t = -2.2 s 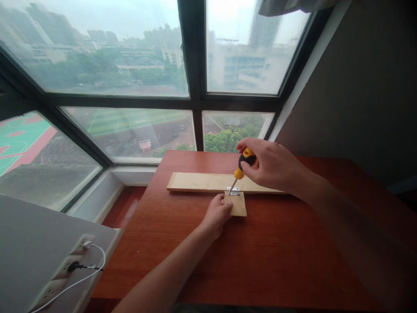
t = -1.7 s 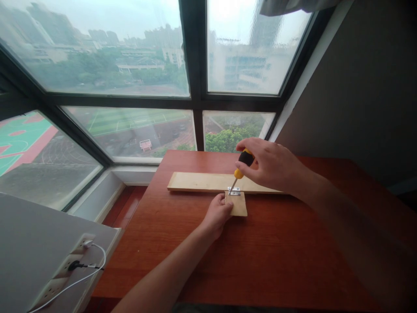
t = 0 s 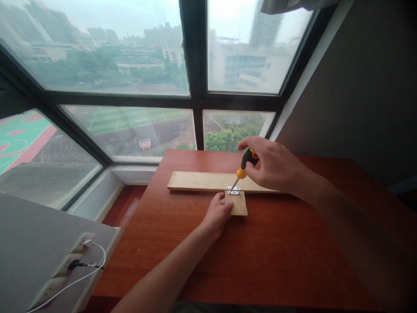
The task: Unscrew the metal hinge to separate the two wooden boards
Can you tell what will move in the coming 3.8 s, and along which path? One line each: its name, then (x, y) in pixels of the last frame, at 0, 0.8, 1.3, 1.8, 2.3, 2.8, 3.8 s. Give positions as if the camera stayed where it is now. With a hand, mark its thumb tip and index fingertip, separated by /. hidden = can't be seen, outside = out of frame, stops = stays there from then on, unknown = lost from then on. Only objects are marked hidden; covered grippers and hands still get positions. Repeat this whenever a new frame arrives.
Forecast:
yellow and black screwdriver: (242, 171) (244, 172) (242, 171) (261, 170) (267, 193) (281, 196) (267, 208)
metal screw: (230, 192) (230, 193) (230, 192) (230, 191) (230, 191) (230, 191) (255, 208)
right hand: (245, 161)/(240, 151) (246, 159)/(240, 148) (244, 163)/(236, 148) (253, 160)/(244, 146) (228, 190)/(234, 192) (232, 192)/(233, 191) (261, 208)/(258, 211)

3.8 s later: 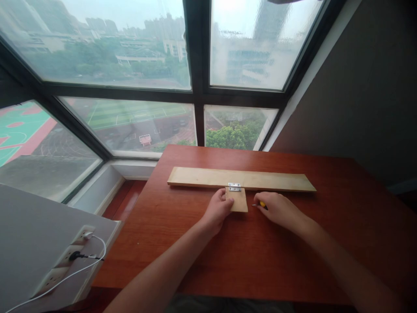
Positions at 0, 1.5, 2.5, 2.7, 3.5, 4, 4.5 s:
yellow and black screwdriver: (266, 205) (261, 173) (258, 173) (255, 173) stops
right hand: (260, 205)/(257, 207) (264, 164)/(267, 160) (263, 167)/(262, 152) (258, 166)/(257, 154) (259, 167)/(254, 157) (262, 169)/(255, 155) (260, 167)/(256, 155)

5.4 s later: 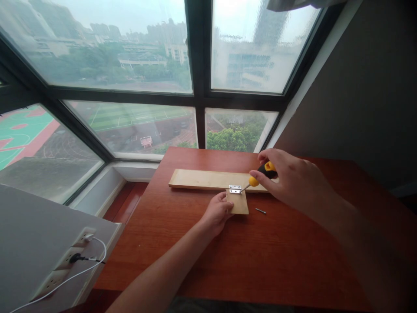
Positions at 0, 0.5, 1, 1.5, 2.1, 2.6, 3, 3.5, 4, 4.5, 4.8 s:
right hand: (258, 172)/(260, 161) (262, 175)/(260, 160) (263, 176)/(258, 158) (265, 176)/(260, 158) (262, 174)/(264, 155) (261, 173)/(261, 151) (266, 176)/(257, 155) (268, 175)/(260, 155) (264, 175)/(258, 157) (262, 176)/(258, 159) (259, 177)/(257, 167)

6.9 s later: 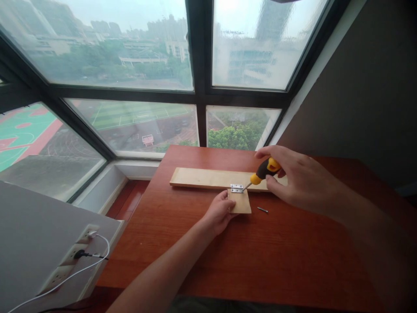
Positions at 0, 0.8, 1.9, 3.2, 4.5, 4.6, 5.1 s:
right hand: (267, 173)/(257, 158) (262, 167)/(259, 159) (269, 172)/(261, 156) (265, 167)/(268, 159) (263, 167)/(265, 148) (263, 164)/(268, 150) (266, 162)/(269, 150)

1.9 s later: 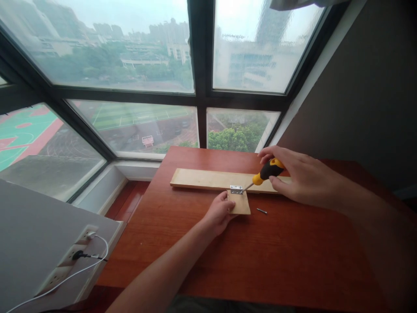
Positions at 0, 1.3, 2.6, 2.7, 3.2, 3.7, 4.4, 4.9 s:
right hand: (269, 173)/(261, 158) (265, 169)/(268, 160) (262, 168)/(265, 150) (262, 166)/(267, 152) (265, 164)/(269, 152) (264, 163)/(269, 151) (270, 169)/(263, 150) (270, 170)/(263, 146)

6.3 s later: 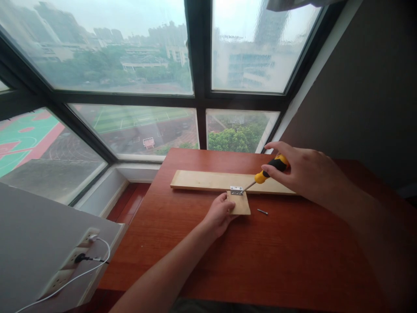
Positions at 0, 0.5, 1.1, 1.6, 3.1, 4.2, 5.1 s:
yellow and black screwdriver: (264, 175) (266, 173) (267, 167) (273, 191) (267, 190) (272, 200) (278, 209)
metal screw: (243, 191) (243, 192) (242, 191) (242, 191) (241, 189) (256, 198) hidden
right hand: (268, 166)/(268, 150) (268, 164)/(274, 150) (275, 159)/(275, 148) (257, 183)/(252, 174) (248, 191)/(246, 194) (258, 200)/(257, 202) (265, 208)/(268, 209)

